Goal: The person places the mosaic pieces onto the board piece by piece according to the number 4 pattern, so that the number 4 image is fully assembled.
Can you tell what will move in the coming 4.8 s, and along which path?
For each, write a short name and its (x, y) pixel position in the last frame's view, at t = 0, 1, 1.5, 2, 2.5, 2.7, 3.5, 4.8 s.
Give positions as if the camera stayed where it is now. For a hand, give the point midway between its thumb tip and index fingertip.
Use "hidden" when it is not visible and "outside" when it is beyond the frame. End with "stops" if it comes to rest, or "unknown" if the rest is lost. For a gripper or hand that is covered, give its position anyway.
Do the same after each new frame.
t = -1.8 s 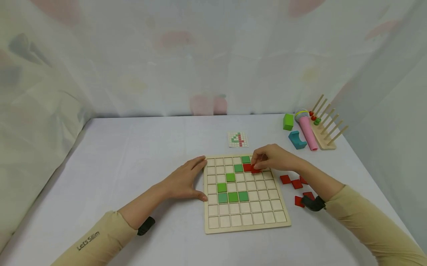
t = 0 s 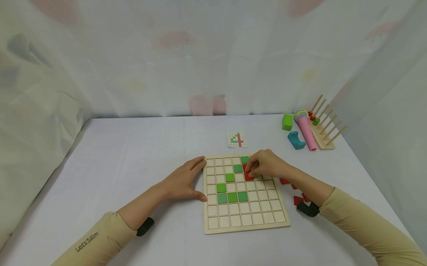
red square mosaic tile: (284, 181) (284, 181) (284, 181) (284, 181) (284, 180) (284, 179) (282, 174) (256, 175)
right hand: (244, 175) (259, 168) (274, 171) (279, 179) (279, 180) (279, 181) (277, 175) (252, 175)

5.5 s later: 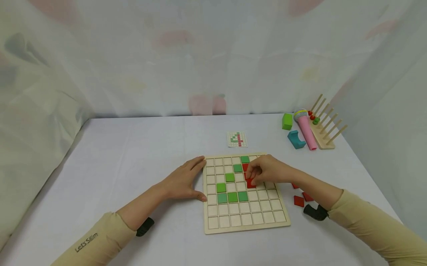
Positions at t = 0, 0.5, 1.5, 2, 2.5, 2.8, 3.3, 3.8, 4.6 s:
red square mosaic tile: (295, 186) (295, 186) (295, 186) (295, 186) (295, 186) (295, 186) (296, 183) (294, 181) (286, 173)
right hand: (246, 183) (246, 185) (248, 180) (269, 171) (285, 178) (290, 181) (290, 185) (289, 183) (280, 173)

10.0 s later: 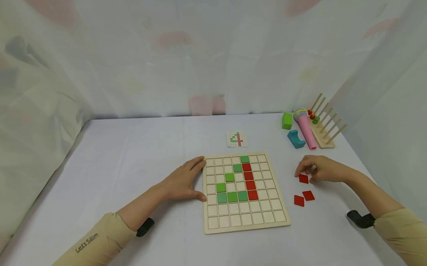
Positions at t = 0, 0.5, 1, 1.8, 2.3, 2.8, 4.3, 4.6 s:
red square mosaic tile: (304, 179) (302, 179) (302, 176) (283, 174) (269, 180) (260, 187) (255, 206) (255, 206)
right hand: (300, 180) (299, 180) (299, 178) (278, 175) (263, 182) (255, 188) (251, 206) (251, 206)

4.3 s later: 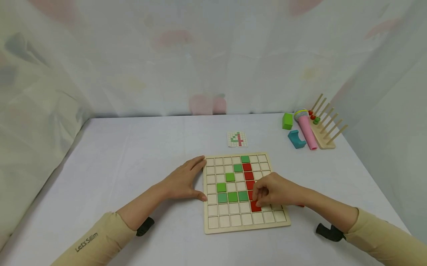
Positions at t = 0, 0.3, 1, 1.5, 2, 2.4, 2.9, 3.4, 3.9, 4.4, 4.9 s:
red square mosaic tile: (302, 206) (302, 206) (302, 206) (302, 206) (302, 206) (302, 206) (297, 200) (291, 191) (287, 188) (281, 183) (274, 191)
right hand: (251, 206) (251, 206) (257, 196) (278, 185) (291, 194) (295, 200) (293, 201) (289, 193) (284, 187) (276, 183) (269, 190)

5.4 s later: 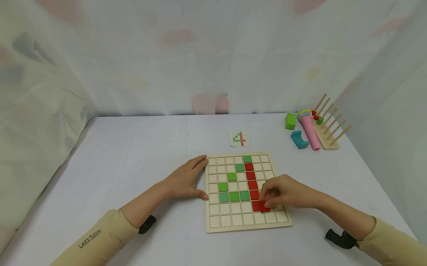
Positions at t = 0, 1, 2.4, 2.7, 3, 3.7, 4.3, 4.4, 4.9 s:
red square mosaic tile: (265, 206) (259, 218) stops
red square mosaic tile: (311, 197) (311, 197) (311, 197) (311, 197) (311, 197) (312, 197) (305, 192) (305, 190) (291, 180)
right hand: (259, 206) (254, 217) (288, 178) (298, 183) (305, 191) (306, 198) (302, 193) (302, 191) (288, 181)

